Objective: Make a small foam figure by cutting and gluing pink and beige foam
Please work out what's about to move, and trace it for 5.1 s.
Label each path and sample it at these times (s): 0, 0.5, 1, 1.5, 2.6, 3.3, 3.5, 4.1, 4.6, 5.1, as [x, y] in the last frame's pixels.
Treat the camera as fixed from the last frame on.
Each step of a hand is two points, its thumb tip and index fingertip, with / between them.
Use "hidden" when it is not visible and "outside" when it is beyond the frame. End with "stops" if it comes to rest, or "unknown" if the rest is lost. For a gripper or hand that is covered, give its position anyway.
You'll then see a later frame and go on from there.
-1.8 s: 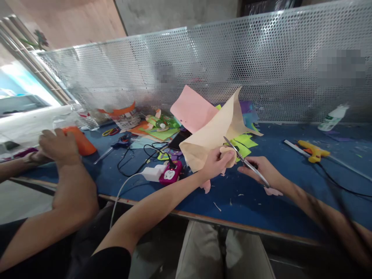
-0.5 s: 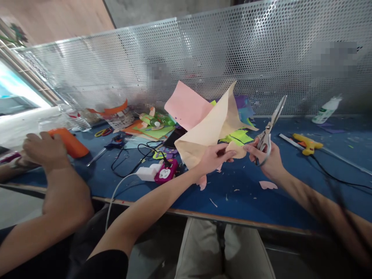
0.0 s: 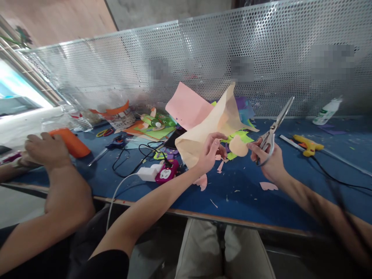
silver metal scissors: [272, 133] [257, 138] [251, 160] [244, 158] [242, 157] [242, 159] [242, 159] [247, 153] [244, 158] [246, 155]
small beige foam cutout: [238, 146] [229, 148] [225, 146] [230, 150] [231, 156] stops
left hand: [220, 140]/[225, 140] [229, 144]/[228, 148] [228, 143]/[225, 147] [232, 149]/[230, 152] [230, 147]/[230, 150] [227, 147]/[227, 149] [228, 147]/[227, 150] [226, 145]/[226, 148] [228, 146]/[227, 150] [229, 146]/[228, 149]
right hand: [248, 146]/[258, 144] [243, 151]/[251, 150] [242, 165]/[246, 161] [243, 168]/[240, 168] [239, 165]/[243, 166] [242, 167]/[243, 169] [241, 168]/[244, 170] [242, 160]/[247, 162] [243, 165]/[246, 168] [241, 161]/[251, 163]

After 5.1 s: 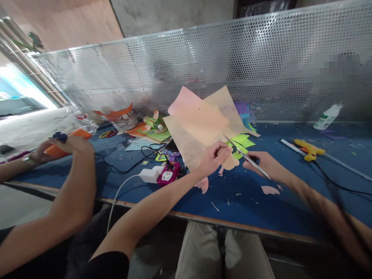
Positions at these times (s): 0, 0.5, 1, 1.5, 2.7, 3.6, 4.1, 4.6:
silver metal scissors: [247, 158] [246, 156] [247, 156] [243, 159] [244, 155] [251, 148] [246, 149] [244, 148]
small beige foam cutout: [230, 160] [232, 158] [219, 148] [222, 149] stops
left hand: [230, 149]/[229, 152] [233, 152]/[229, 151] [225, 143]/[220, 145] [230, 145]/[230, 149] [231, 146]/[230, 150] [234, 152]/[233, 152] [232, 149]/[233, 150] [231, 149]/[232, 150]
right hand: [242, 164]/[252, 167] [242, 164]/[247, 164] [242, 163]/[243, 162] [240, 166]/[241, 167] [238, 163]/[248, 167] [244, 154]/[248, 154] [244, 160]/[253, 152] [244, 160]/[256, 153]

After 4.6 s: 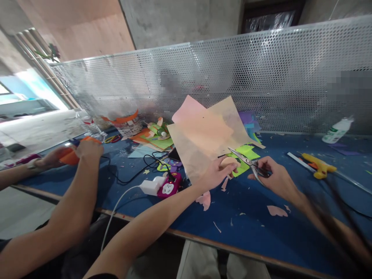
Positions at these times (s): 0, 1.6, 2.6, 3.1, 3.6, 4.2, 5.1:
silver metal scissors: [250, 163] [254, 168] [248, 177] [247, 179] [247, 179] [255, 177] hidden
small beige foam cutout: [230, 164] [223, 159] [227, 165] [227, 167] [227, 167] [228, 165] [230, 170]
left hand: [237, 165]/[237, 165] [232, 161]/[233, 163] [234, 163]/[234, 166] [234, 166]/[235, 169] [235, 165]/[235, 168] [234, 162]/[234, 169] [236, 171]/[236, 178]
right hand: [250, 176]/[263, 169] [252, 177]/[247, 166] [254, 190]/[244, 187] [251, 193]/[246, 189] [253, 193]/[247, 191] [261, 188]/[247, 182] unknown

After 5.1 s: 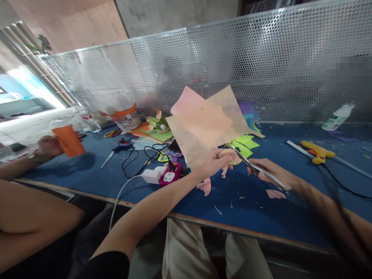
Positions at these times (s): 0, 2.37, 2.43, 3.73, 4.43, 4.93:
silver metal scissors: hidden hidden [250, 164] [246, 163] [254, 156] [248, 156]
small beige foam cutout: [229, 156] [224, 148] [224, 149] [224, 148] [228, 153] [225, 146]
left hand: [235, 156]/[235, 163] [234, 150]/[234, 156] [234, 151]/[234, 157] [233, 150]/[232, 160] [234, 152]/[237, 159] [231, 148]/[230, 152]

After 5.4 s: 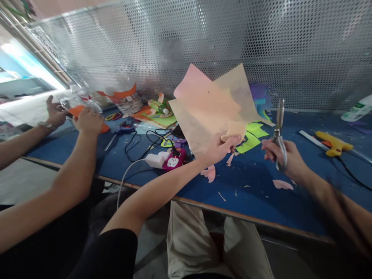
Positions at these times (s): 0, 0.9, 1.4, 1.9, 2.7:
silver metal scissors: [280, 136] [257, 142] [253, 150] [255, 151] hidden
small beige foam cutout: [236, 131] [226, 128] [232, 136] [235, 141] [237, 143]
left hand: [238, 136]/[236, 144] [233, 129]/[232, 131] [242, 139]/[238, 138] [240, 136]/[238, 142] [242, 137]/[241, 142]
right hand: [264, 140]/[263, 149] [255, 152]/[254, 154] [251, 158]/[249, 159] [264, 161]/[251, 162] unknown

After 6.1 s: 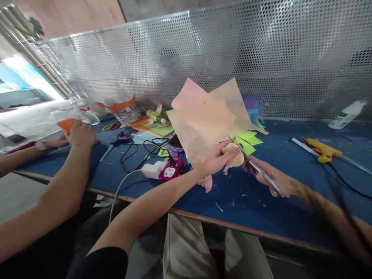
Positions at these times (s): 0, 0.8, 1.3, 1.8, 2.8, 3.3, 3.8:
silver metal scissors: [251, 162] [251, 163] [249, 161] [254, 155] [267, 143] [275, 142] [276, 140]
small beige foam cutout: [234, 155] [234, 155] [234, 154] [242, 157] [242, 161] [250, 154] [243, 145]
right hand: [255, 174]/[248, 171] [256, 175]/[250, 175] [246, 170]/[252, 173] unknown

